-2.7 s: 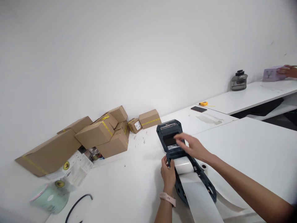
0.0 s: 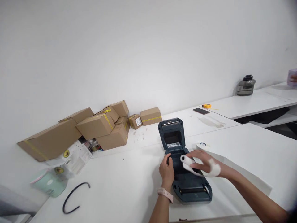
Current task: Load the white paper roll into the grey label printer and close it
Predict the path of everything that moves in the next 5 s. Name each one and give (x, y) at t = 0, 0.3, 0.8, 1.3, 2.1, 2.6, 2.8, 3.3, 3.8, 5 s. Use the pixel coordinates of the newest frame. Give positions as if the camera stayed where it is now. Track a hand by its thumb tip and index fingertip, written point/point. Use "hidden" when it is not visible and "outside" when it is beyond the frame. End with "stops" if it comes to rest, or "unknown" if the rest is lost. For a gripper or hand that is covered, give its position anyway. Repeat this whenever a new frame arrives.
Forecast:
grey label printer: (183, 166) (182, 169) (182, 169) (182, 168) (186, 171) (185, 169) (185, 169) (186, 170) (185, 170) (182, 166)
small white paper roll: (187, 161) (183, 171) (182, 167) (183, 170) stops
left hand: (169, 159)/(171, 155) (173, 159)/(174, 155) (181, 183)/(179, 165) (197, 205)/(202, 209) (199, 213)/(195, 203) (190, 203)/(188, 187) (192, 208)/(187, 190) (202, 203)/(206, 221) (175, 205)/(184, 215) (172, 158)/(167, 152)
right hand: (196, 165)/(190, 161) (187, 173)/(185, 172) (189, 171)/(186, 171) (175, 121)/(170, 118) (207, 197)/(195, 181) (211, 198)/(196, 183) (210, 197)/(195, 183) (211, 195)/(196, 185) (196, 184)/(188, 177) (180, 135)/(176, 132)

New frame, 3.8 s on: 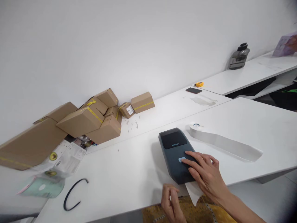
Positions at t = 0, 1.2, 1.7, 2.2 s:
grey label printer: (179, 155) (176, 150) stops
left hand: (170, 189)/(179, 195) (166, 143)/(160, 139) (165, 144)/(159, 138) (162, 144)/(158, 138)
right hand: (190, 167)/(182, 161) (172, 121)/(168, 117) (175, 157)/(175, 156) unknown

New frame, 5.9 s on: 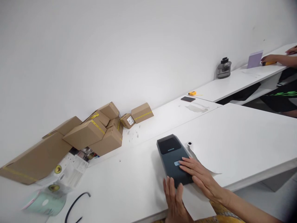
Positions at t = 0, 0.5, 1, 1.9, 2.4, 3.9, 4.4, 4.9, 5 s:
large white paper roll: hidden hidden hidden hidden hidden (173, 155) (188, 147) (202, 138) (194, 136)
left hand: (186, 198)/(181, 184) (180, 183)/(177, 175) unknown
right hand: (191, 177)/(180, 167) (194, 176)/(181, 166) (196, 168)/(183, 161) (182, 169)/(176, 163) (194, 171)/(187, 156) (173, 163)/(167, 155) unknown

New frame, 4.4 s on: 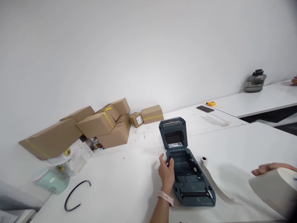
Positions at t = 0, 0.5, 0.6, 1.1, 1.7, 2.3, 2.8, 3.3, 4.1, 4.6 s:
grey label printer: (185, 166) (185, 166) (186, 167) (185, 166) (184, 167) (185, 169) (185, 170) (187, 171) stops
large white paper roll: (203, 161) (223, 157) (212, 151) (201, 146) stops
small white paper roll: (204, 161) (204, 161) (204, 161) (204, 161) (191, 162) (182, 171) (185, 171) stops
left hand: (170, 158)/(164, 154) (171, 158)/(164, 154) (171, 159)/(164, 154) (170, 158)/(167, 154) (170, 159)/(171, 156) (171, 172)/(173, 160) (194, 206)/(203, 209) (197, 214)/(207, 218) (187, 201)/(186, 187) (174, 209)/(188, 220)

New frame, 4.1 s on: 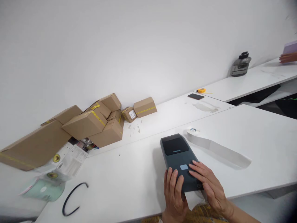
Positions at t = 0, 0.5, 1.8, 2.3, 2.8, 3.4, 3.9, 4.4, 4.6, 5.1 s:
grey label printer: (181, 162) (181, 162) (182, 160) (179, 156) (179, 157) (179, 158) (179, 157) stops
small white paper roll: (179, 160) (179, 160) (179, 160) (179, 160) (179, 160) (180, 161) (179, 159) (207, 157) (198, 150) (198, 151)
left hand: (182, 189)/(181, 176) (171, 198)/(184, 204) (169, 184)/(164, 169) (166, 145)/(159, 142) (168, 148)/(163, 144) (167, 149)/(157, 137) (167, 149)/(159, 138) (168, 149)/(161, 141) (167, 149)/(161, 140) (165, 149)/(160, 140)
right hand: (203, 183)/(190, 172) (204, 182)/(192, 170) (207, 178)/(202, 159) (171, 113)/(170, 106) (177, 141)/(176, 146) (175, 160)/(175, 160) (181, 162)/(177, 160) (209, 159)/(203, 154) (201, 153)/(193, 148) (203, 134)/(195, 126)

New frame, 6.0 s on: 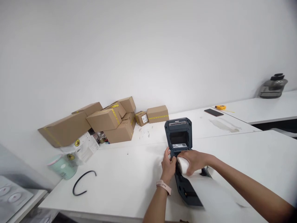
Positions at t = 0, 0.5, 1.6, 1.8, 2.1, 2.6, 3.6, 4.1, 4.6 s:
grey label printer: (187, 167) (188, 169) (193, 175) stops
left hand: (174, 158)/(169, 148) (174, 158)/(172, 150) (179, 183)/(170, 174) (187, 184)/(178, 175) (185, 184)/(178, 175) (193, 205)/(185, 199) (178, 184)/(170, 172) unknown
right hand: (190, 176)/(178, 161) (183, 170)/(177, 159) (212, 188)/(200, 179) (212, 189)/(201, 180) (212, 189)/(201, 180) (212, 188)/(199, 179) (204, 187)/(195, 177) unknown

